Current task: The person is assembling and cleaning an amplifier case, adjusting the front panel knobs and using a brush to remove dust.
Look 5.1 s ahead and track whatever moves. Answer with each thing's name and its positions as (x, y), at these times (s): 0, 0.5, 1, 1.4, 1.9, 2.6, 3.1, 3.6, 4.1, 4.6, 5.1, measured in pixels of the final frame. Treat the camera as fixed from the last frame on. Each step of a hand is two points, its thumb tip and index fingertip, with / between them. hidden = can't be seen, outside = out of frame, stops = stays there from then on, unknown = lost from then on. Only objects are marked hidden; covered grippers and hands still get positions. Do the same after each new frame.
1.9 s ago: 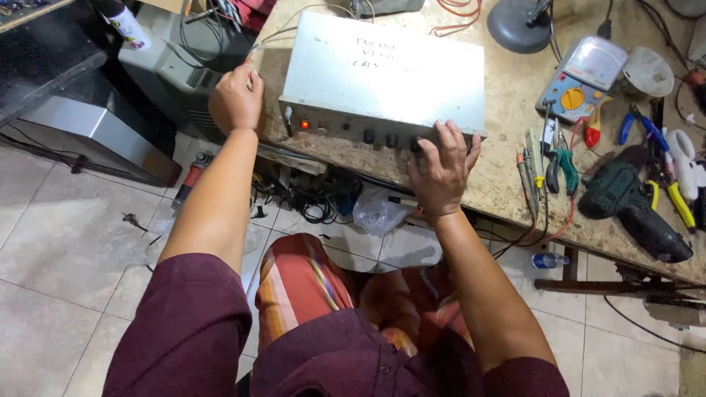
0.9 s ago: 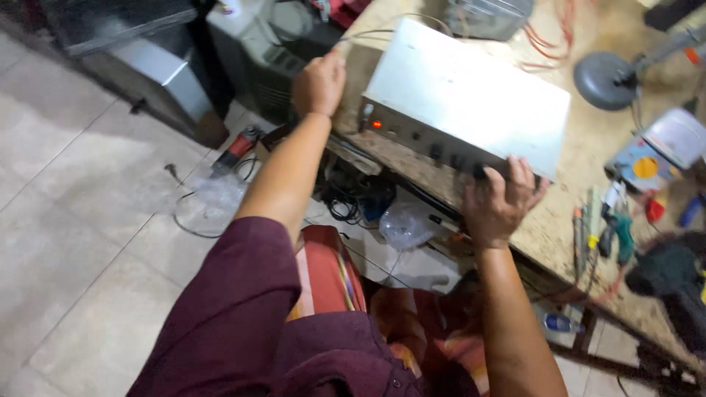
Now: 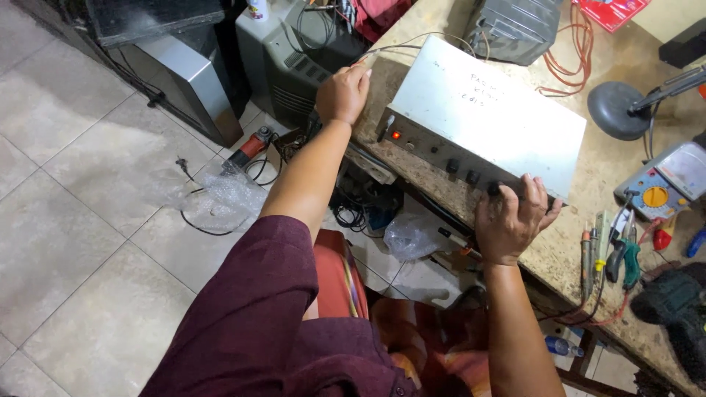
audio cable with red plug: (360, 58) (367, 58) (365, 61) (366, 60) (364, 59) (358, 60) (357, 58) (358, 58) (359, 56) (348, 59) (343, 60)
small white and black clip: (621, 223) (621, 223) (621, 223) (621, 223) (621, 223) (623, 221) (617, 222) (633, 224) outside hidden hidden
left hand: (365, 73)/(365, 77) (367, 73)/(364, 75) (357, 71)/(360, 73) (360, 70)/(361, 68) (358, 71)/(361, 69) (352, 71)/(351, 70) (352, 69)/(351, 68) (354, 68)/(352, 66) (352, 66)/(350, 66) (344, 69)/(339, 66) (339, 71)/(336, 69)
right hand: (491, 194)/(499, 189) (485, 194)/(500, 189) (496, 194)/(505, 192) (519, 207)/(550, 202) (642, 234)/(626, 238) (614, 229)/(627, 221) (620, 236)/(627, 225) (632, 229)/(654, 212) outside outside outside

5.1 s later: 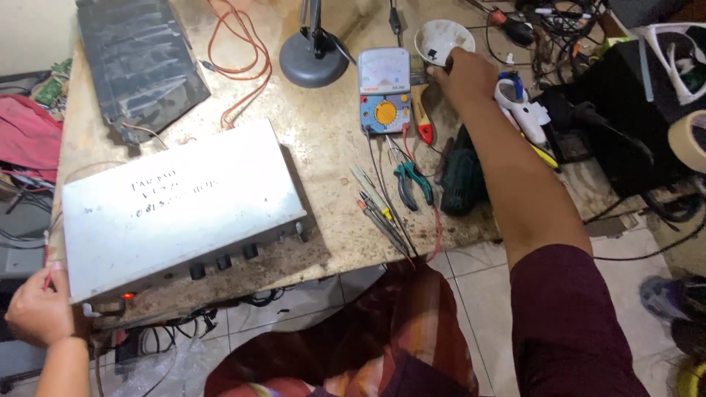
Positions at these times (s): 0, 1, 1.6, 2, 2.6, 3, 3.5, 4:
analog multimeter: (385, 90) (385, 90) (385, 90) (385, 90) (385, 90) (392, 71) (447, 61) (443, 74)
brush with red-tipped wooden handle: (421, 110) (492, 80) (508, 97) stops
bunch of test probes and thin tools: (381, 217) (381, 217) (381, 217) (381, 217) (381, 217) (381, 217) (381, 217) (374, 204)
small white bowl: (443, 43) (440, 17) stops
small dark stick-shaped tool: (444, 160) (444, 160) (444, 160) (449, 129) hidden hidden hidden hidden
right hand: (429, 67)/(451, 69) (487, 89)/(510, 69) (443, 179)/(462, 154) (452, 142)/(451, 128) (408, 94)/(439, 63) (366, 73)/(422, 28) (421, 60)/(480, 21) (354, 206)/(357, 173)

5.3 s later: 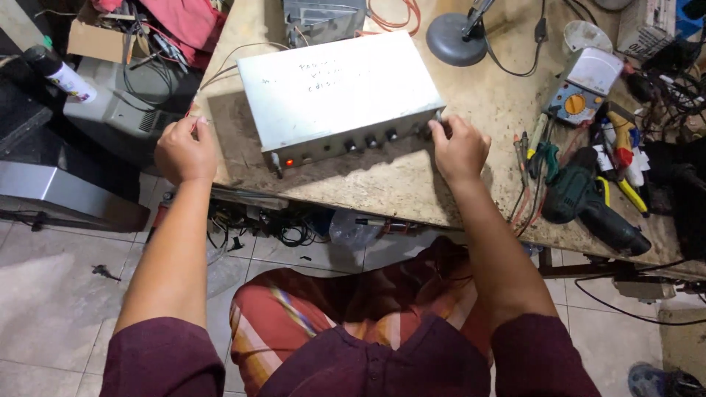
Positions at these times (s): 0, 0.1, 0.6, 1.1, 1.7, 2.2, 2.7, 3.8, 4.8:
right hand: (430, 124)/(441, 126) (429, 119)/(439, 120) (405, 135)/(409, 134) (391, 138)/(398, 136) (368, 147)/(378, 139) (368, 147)/(382, 135) (348, 156)/(361, 143) (362, 152)/(347, 144) (346, 152)/(357, 149)

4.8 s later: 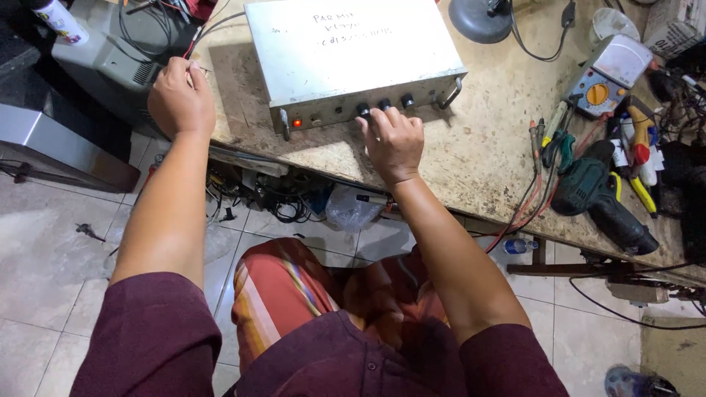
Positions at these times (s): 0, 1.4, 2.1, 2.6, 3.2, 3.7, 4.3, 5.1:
right hand: (360, 117)/(371, 115) (367, 121)/(371, 105) (363, 120)/(370, 107) (438, 110)/(436, 102) (438, 99)/(433, 105) stops

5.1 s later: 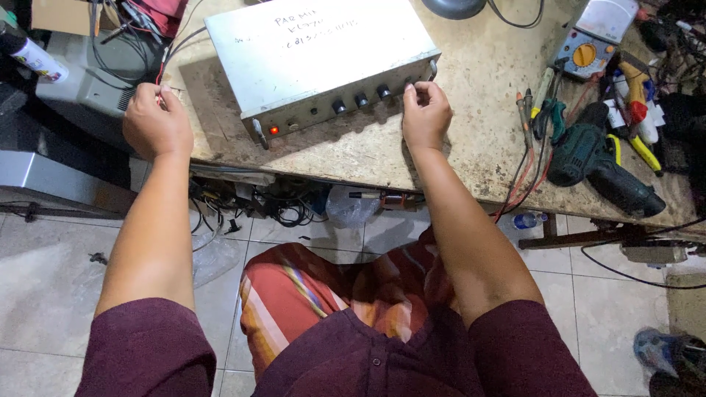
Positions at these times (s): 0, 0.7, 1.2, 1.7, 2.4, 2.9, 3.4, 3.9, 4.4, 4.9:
right hand: (411, 86)/(408, 89) (381, 97)/(390, 98) (382, 93)/(390, 99) (381, 93)/(389, 101) (382, 92)/(388, 103) (383, 92)/(390, 102) (383, 92)/(389, 101) (422, 91)/(407, 97) (415, 85)/(408, 90) (415, 85)/(409, 89)

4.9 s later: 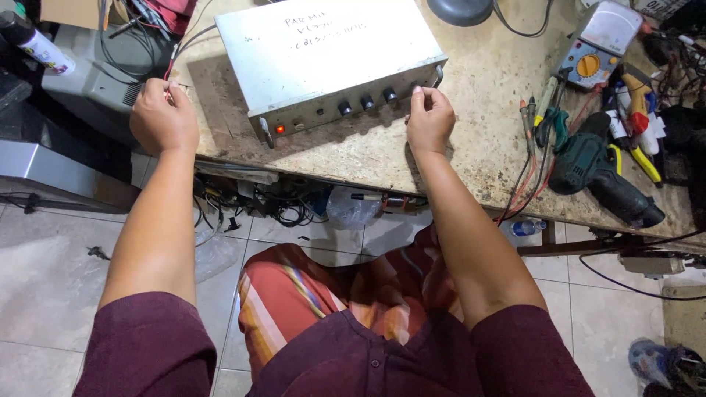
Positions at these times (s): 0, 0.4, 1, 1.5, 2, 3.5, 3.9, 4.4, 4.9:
right hand: (420, 91)/(413, 95) (418, 90)/(412, 95) (404, 89)/(402, 103) (385, 99)/(395, 100) (386, 101)/(395, 99) (387, 96)/(394, 104) stops

